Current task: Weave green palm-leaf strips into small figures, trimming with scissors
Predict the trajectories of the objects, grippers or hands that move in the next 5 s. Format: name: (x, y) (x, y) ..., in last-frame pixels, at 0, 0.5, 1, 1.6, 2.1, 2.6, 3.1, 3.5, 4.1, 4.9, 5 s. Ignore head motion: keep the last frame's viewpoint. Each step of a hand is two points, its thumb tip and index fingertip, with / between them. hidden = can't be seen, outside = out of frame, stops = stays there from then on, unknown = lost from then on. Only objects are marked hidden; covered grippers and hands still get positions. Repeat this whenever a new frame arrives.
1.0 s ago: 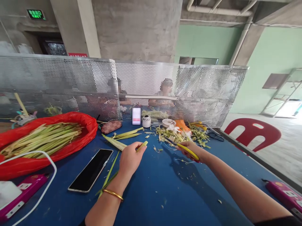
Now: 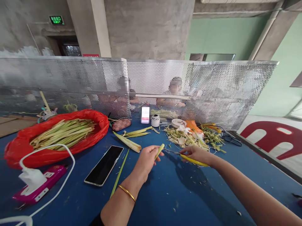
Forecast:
scissors with red and yellow handles: (186, 157) (201, 155) stops
tapered yellow-green palm leaf: (158, 153) (164, 187) (182, 169) (178, 142) (159, 150) (163, 149) (165, 152) (175, 161) (180, 179) (186, 193) (183, 193)
thin pointed green leaf strip: (120, 171) (120, 171) (123, 178) (136, 172) (148, 167) stops
left hand: (159, 148)/(163, 151) (179, 165)/(174, 158) (128, 166)/(129, 165) (156, 151)/(154, 154) (169, 157)/(169, 161) (174, 159)/(167, 164) (171, 163)/(169, 158) (171, 169)/(177, 164) (190, 162)/(184, 162) (184, 168)/(184, 166) (184, 167)/(179, 165)
right hand: (181, 156)/(181, 154) (174, 157)/(173, 162) (195, 148)/(194, 149) (197, 146)/(198, 147) (174, 165)/(177, 164) (173, 165)/(174, 172) (174, 164)/(174, 171) (179, 161)/(177, 162) (189, 158)/(190, 160) (183, 163)/(182, 163) (183, 161)/(181, 161)

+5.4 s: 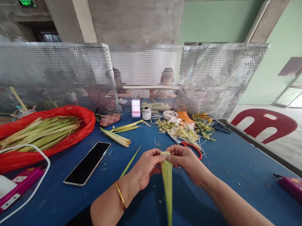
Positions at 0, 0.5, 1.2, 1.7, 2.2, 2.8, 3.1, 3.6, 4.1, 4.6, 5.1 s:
tapered yellow-green palm leaf: (168, 185) (168, 187) (168, 190) (168, 189) (166, 188) (164, 186) (166, 186) (163, 184) (161, 184) stops
left hand: (169, 155)/(165, 157) (167, 154)/(166, 158) (166, 155)/(166, 159) (166, 155)/(166, 159) (165, 153)/(164, 158) (164, 150)/(164, 155) (168, 152)/(166, 155) (165, 151)/(161, 155) (164, 149)/(161, 154) (160, 148)/(157, 153) (156, 147)/(154, 150)
right hand: (165, 156)/(166, 156) (164, 157)/(166, 157) (164, 157)/(168, 159) (164, 159)/(167, 158) (163, 157)/(167, 160) (162, 157)/(166, 159) (163, 155)/(167, 157) (162, 159)/(166, 159) (162, 158)/(167, 162) (159, 163)/(163, 164) (158, 166)/(162, 168)

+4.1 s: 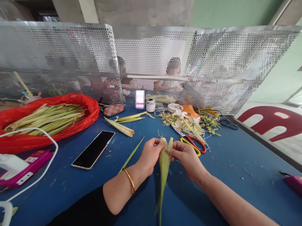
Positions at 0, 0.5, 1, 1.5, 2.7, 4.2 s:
tapered yellow-green palm leaf: (164, 173) (163, 173) (164, 174) (160, 170) (168, 175) (176, 185)
left hand: (169, 140)/(164, 145) (164, 139)/(161, 143) (159, 138)/(158, 141) (157, 135)/(155, 138) (172, 141)/(166, 144) (172, 147)/(171, 151)
right hand: (166, 148)/(171, 153) (163, 153)/(167, 154) (162, 155)/(166, 157) (161, 154)/(165, 158) (174, 144)/(173, 146) (169, 149)/(173, 150)

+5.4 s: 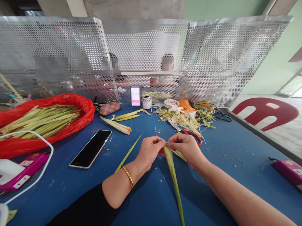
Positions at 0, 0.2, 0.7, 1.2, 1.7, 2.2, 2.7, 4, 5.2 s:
tapered yellow-green palm leaf: (174, 178) (173, 178) (168, 172) (164, 168) (165, 166) (163, 169) (167, 167) (163, 152) (167, 147)
left hand: (167, 142)/(167, 145) (167, 140)/(167, 144) (165, 139)/(164, 143) (163, 137)/(162, 142) (168, 139)/(165, 143) (166, 138)/(163, 142) (164, 136)/(164, 141) (164, 138)/(164, 142) (169, 141)/(166, 141)
right hand: (166, 144)/(169, 144) (165, 144)/(168, 143) (163, 146)/(167, 145) (162, 147)/(165, 147) (164, 143)/(167, 145) (162, 146)/(166, 148) (162, 146)/(166, 147) (162, 145)/(165, 147) (168, 137)/(170, 142)

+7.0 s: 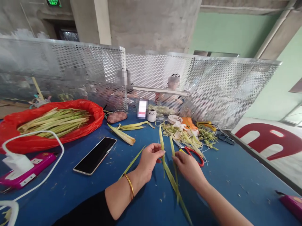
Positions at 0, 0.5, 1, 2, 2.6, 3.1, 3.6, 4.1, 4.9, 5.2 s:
scissors with red and yellow handles: (190, 153) (190, 153) (190, 153) (184, 152) (190, 154) (186, 159) (185, 159) (185, 160) (182, 161) (182, 160)
tapered yellow-green palm leaf: (162, 147) (173, 154) (169, 144) (154, 139) (152, 138) stops
broad green leaf strip: (176, 189) (153, 195) (125, 197) stops
narrow pale green leaf strip: (175, 164) (162, 171) stops
left hand: (166, 151)/(163, 149) (169, 160)/(169, 159) (147, 137)/(152, 141) (164, 146)/(160, 148) (159, 141)/(156, 142) (159, 140)/(156, 140) (160, 143)/(158, 141) (160, 142)/(158, 141) (158, 140)/(156, 140) (158, 139)/(156, 140)
right hand: (172, 155)/(173, 158) (181, 147)/(182, 149) (179, 150)/(181, 155) (187, 159)/(185, 152) (188, 155)/(185, 145) (177, 167)/(173, 152) (176, 166)/(172, 152) (176, 165)/(172, 153) stops

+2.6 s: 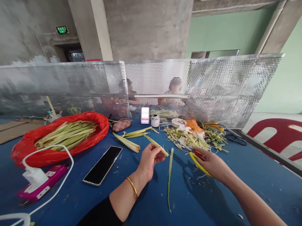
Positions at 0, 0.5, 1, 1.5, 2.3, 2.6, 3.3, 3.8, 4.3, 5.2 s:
scissors with red and yellow handles: (197, 158) (190, 165) (189, 165) (189, 166) (187, 167) (187, 166) (186, 165) (185, 166) (186, 164) (186, 153)
tapered yellow-green palm leaf: (156, 144) (154, 142) (156, 143) (154, 143) (154, 142) (154, 143) (157, 144) (160, 145) (161, 147) (146, 139)
left hand: (163, 147)/(161, 148) (163, 146)/(160, 146) (164, 149)/(163, 147) (164, 148)/(163, 146) (162, 146)/(160, 146) (161, 145)/(160, 146) (163, 147)/(164, 148) (164, 147)/(165, 149) (164, 146)/(165, 150) (149, 137)/(151, 136)
right hand: (195, 159)/(191, 149) (184, 174)/(179, 158) (183, 173)/(177, 157) (183, 171)/(178, 158) (181, 171)/(177, 158) (181, 170)/(177, 158) (181, 170)/(177, 158) (179, 169)/(175, 158) (179, 164)/(178, 156) (182, 160)/(179, 157)

